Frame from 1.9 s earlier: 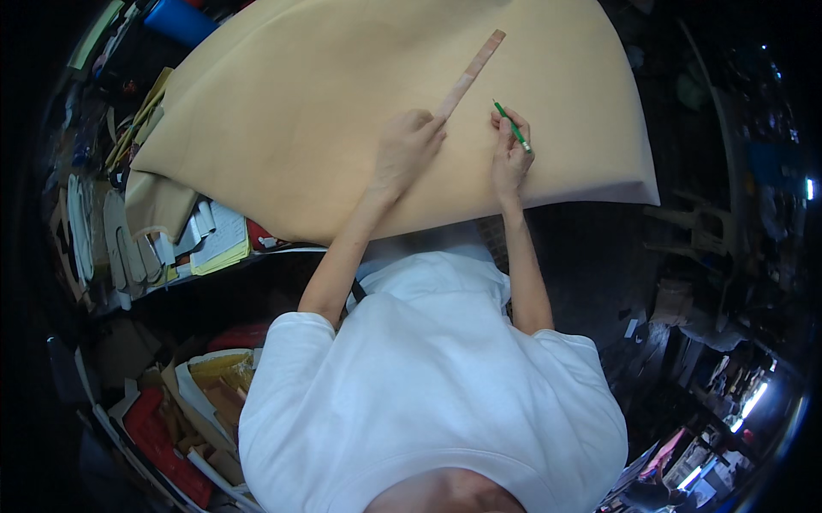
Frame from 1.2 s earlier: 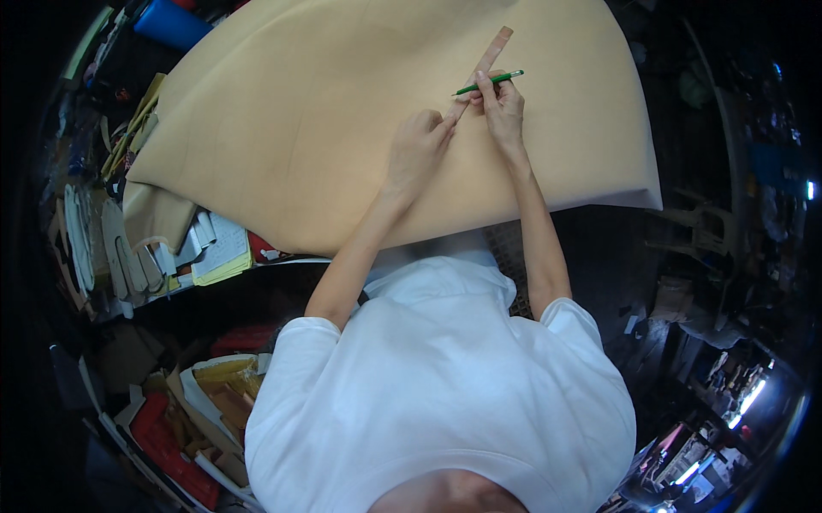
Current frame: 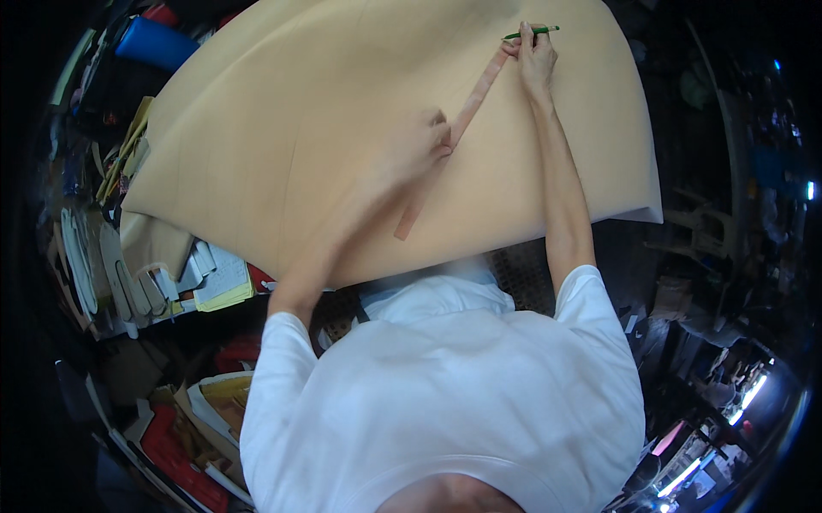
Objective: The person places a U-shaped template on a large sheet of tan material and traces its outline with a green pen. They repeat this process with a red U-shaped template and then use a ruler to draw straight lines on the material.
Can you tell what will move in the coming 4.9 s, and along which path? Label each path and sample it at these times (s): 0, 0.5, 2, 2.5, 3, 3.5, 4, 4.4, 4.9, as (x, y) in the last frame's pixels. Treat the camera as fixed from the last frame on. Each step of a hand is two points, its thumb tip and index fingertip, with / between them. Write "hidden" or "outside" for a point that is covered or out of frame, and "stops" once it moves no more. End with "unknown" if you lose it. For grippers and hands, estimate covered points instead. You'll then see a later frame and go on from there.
long brown ruler: (456, 135) (453, 135) (469, 139) (466, 137) (467, 136) (471, 138) (475, 142) stops
green pen: (530, 32) (543, 39) (521, 104) (545, 71) (542, 46) (533, 141) (564, 70) (557, 54) (527, 155)
left hand: (445, 150)/(453, 121) (440, 142)/(480, 77) (454, 147)/(496, 84) (451, 145)/(494, 80) (454, 144)/(495, 79) (455, 145)/(498, 80) (463, 144)/(504, 82) stops
right hand: (522, 23)/(518, 29) (534, 27)/(530, 34) (516, 96)/(512, 91) (539, 61)/(533, 61) (530, 44)/(528, 49) (526, 131)/(512, 132) (555, 60)/(549, 61) (547, 48)/(542, 53) (522, 144)/(510, 150)

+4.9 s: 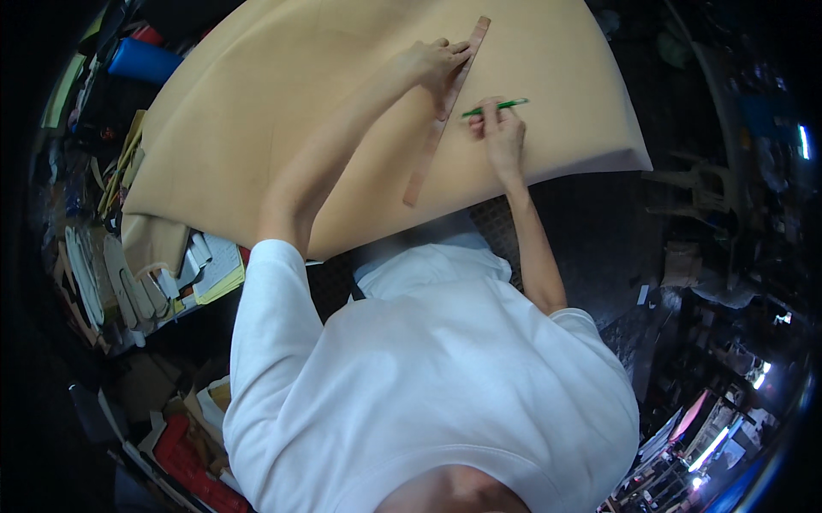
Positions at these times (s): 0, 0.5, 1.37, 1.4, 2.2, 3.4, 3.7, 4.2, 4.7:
long brown ruler: (447, 106) (459, 108) (459, 110) (459, 110) (472, 111) (485, 115) stops
green pen: (495, 108) (530, 26) (506, 110) (516, 106) (534, 24) (547, 32) (544, 32) (542, 30) (537, 119)
left hand: (437, 109)/(467, 52) (448, 112)/(477, 52) (450, 113)/(480, 55) (451, 114)/(481, 56) (460, 118)/(487, 61) (473, 121)/(501, 64) (472, 121)/(500, 63) (472, 120)/(498, 63) (479, 116)/(501, 80)
right hand: (487, 97)/(478, 106) (521, 20)/(517, 24) (493, 101)/(485, 107) (507, 96)/(495, 102) (526, 18)/(520, 25) (538, 24)/(534, 29) (535, 24)/(531, 27) (529, 24)/(531, 31) (537, 111)/(524, 111)

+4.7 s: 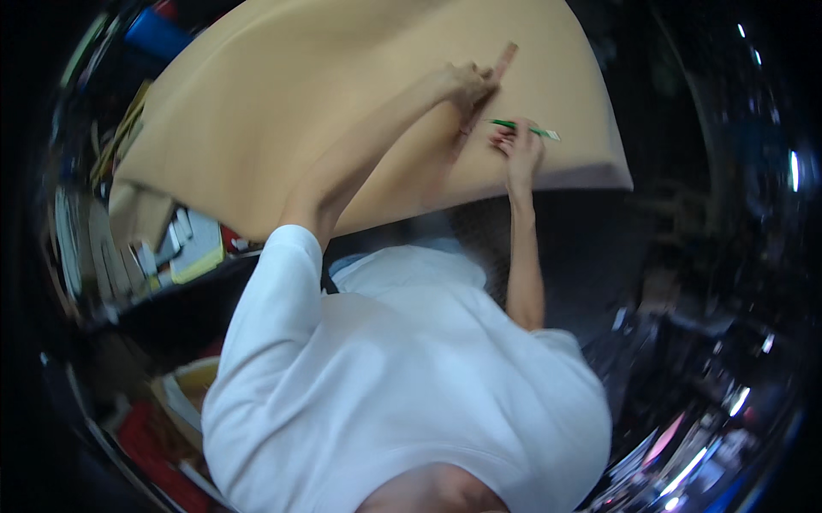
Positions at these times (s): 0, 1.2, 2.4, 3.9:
long brown ruler: (471, 121) (406, 107) (409, 100) (398, 96)
green pen: (523, 128) (506, 133) (515, 134) (476, 297)
left hand: (467, 122)/(491, 90) (390, 99)/(392, 92) (395, 98)/(386, 87) (428, 317)/(432, 304)
right hand: (523, 120)/(511, 119) (501, 125)/(496, 119) (509, 121)/(503, 114) (458, 310)/(470, 292)

